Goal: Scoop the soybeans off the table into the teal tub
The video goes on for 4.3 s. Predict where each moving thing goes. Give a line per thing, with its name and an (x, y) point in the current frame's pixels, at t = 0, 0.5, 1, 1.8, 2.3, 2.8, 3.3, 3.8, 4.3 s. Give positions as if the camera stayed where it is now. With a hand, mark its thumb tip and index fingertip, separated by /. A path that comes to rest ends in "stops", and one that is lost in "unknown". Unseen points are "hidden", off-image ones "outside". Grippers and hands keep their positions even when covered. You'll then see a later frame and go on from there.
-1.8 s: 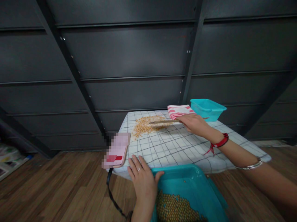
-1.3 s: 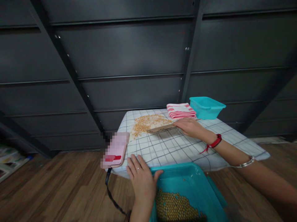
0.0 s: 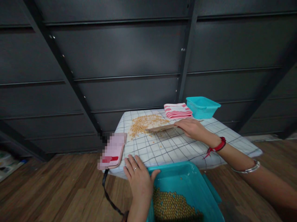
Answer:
brown cardboard sheet: (172, 126) (175, 130) (174, 132) (177, 139) (177, 138) (176, 135) (180, 137) (181, 143) (179, 141)
small batch of soybeans: (158, 131) hidden hidden (162, 146) (163, 146) (164, 146) (162, 145) hidden hidden
right hand: (181, 127)/(173, 126) (184, 131)/(175, 130) (183, 131)/(175, 131) (191, 138)/(181, 139) (190, 137)/(181, 138) (188, 134)/(179, 135) (194, 136)/(184, 136) (198, 141)/(188, 144) (193, 140)/(183, 141)

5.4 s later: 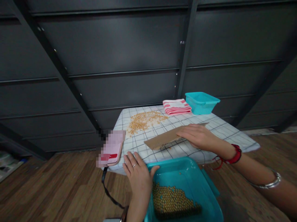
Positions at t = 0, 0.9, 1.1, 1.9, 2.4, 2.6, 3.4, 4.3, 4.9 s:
brown cardboard sheet: (174, 136) (179, 137) (179, 137) (175, 131) (175, 124) (178, 131) (198, 139) (198, 143) (198, 151)
small batch of soybeans: hidden hidden hidden (160, 143) (160, 143) (160, 143) (161, 146) (163, 148) (160, 149)
right hand: (187, 134)/(177, 136) (195, 135)/(186, 137) (194, 135)/(185, 137) (185, 131)/(178, 133) (187, 123)/(180, 123) (189, 130)/(181, 132) (209, 138)/(198, 138) (211, 142)/(201, 142) (217, 150)/(207, 152)

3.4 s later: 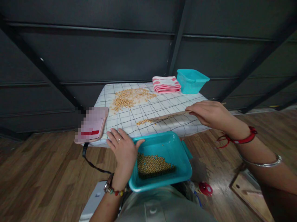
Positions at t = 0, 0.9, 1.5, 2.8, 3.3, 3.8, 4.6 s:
brown cardboard sheet: (182, 113) (181, 117) (181, 124) (163, 114) (169, 121) (181, 135) (161, 97)
small batch of soybeans: (146, 121) (148, 123) (145, 125) (145, 124) (151, 136) hidden hidden
left hand: (144, 136)/(119, 128) (145, 136)/(119, 128) (145, 136)/(119, 129) (143, 138)/(118, 129) (143, 138)/(118, 129) (141, 141)/(119, 128) (138, 140)/(118, 129)
right hand: (193, 112)/(183, 112) (194, 115)/(185, 116) (198, 122)/(189, 124) (172, 113)/(165, 113) (186, 117)/(176, 120) (204, 131)/(194, 134) (168, 96)/(162, 95)

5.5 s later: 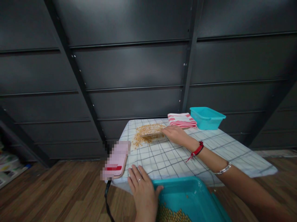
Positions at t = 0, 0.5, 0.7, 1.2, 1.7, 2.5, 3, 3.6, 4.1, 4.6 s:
brown cardboard sheet: (162, 132) (163, 132) (164, 134) (164, 137) (160, 140) (159, 138) (159, 136) (159, 136) (162, 137) (166, 158)
small batch of soybeans: (148, 139) (147, 140) (148, 142) (148, 148) (147, 155) hidden hidden hidden (147, 150) (144, 147)
right hand: (166, 132)/(162, 133) (166, 133)/(162, 134) (172, 134)/(166, 136) (171, 137)/(165, 138) (167, 142)/(162, 143) (163, 150)/(158, 149) (165, 145)/(159, 145) (170, 141)/(162, 141) (179, 138)/(167, 138) (169, 161)/(158, 155)

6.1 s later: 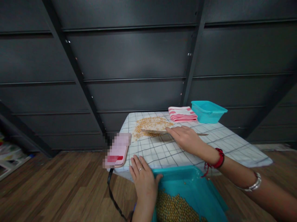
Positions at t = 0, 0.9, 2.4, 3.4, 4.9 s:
brown cardboard sheet: (171, 133) (164, 132) (176, 138) (179, 144) (186, 142)
small batch of soybeans: (149, 135) (152, 139) hidden (167, 156) (166, 149)
right hand: (175, 133)/(166, 130) (173, 132)/(165, 132) (189, 139)/(178, 140) (195, 144)/(185, 145) (200, 142)/(189, 142)

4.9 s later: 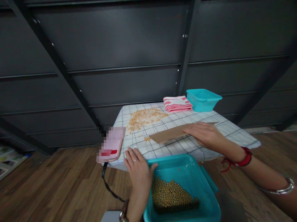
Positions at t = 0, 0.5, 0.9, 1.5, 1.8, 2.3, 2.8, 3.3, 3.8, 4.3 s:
brown cardboard sheet: (179, 132) (185, 134) (184, 136) (189, 136) (189, 141) (183, 138) (189, 134) (188, 143) (193, 154) (197, 157)
small batch of soybeans: (159, 141) (160, 140) (163, 142) (163, 142) (162, 143) (161, 146) (162, 142) (171, 149) (174, 163) hidden
right hand: (193, 131)/(182, 132) (204, 135)/(193, 135) (201, 136)/(190, 137) (205, 136)/(194, 137) (209, 141)/(196, 142) (199, 138)/(187, 139) (204, 134)/(190, 133) (199, 141)/(190, 140) (208, 153)/(195, 151) (220, 157)/(207, 153)

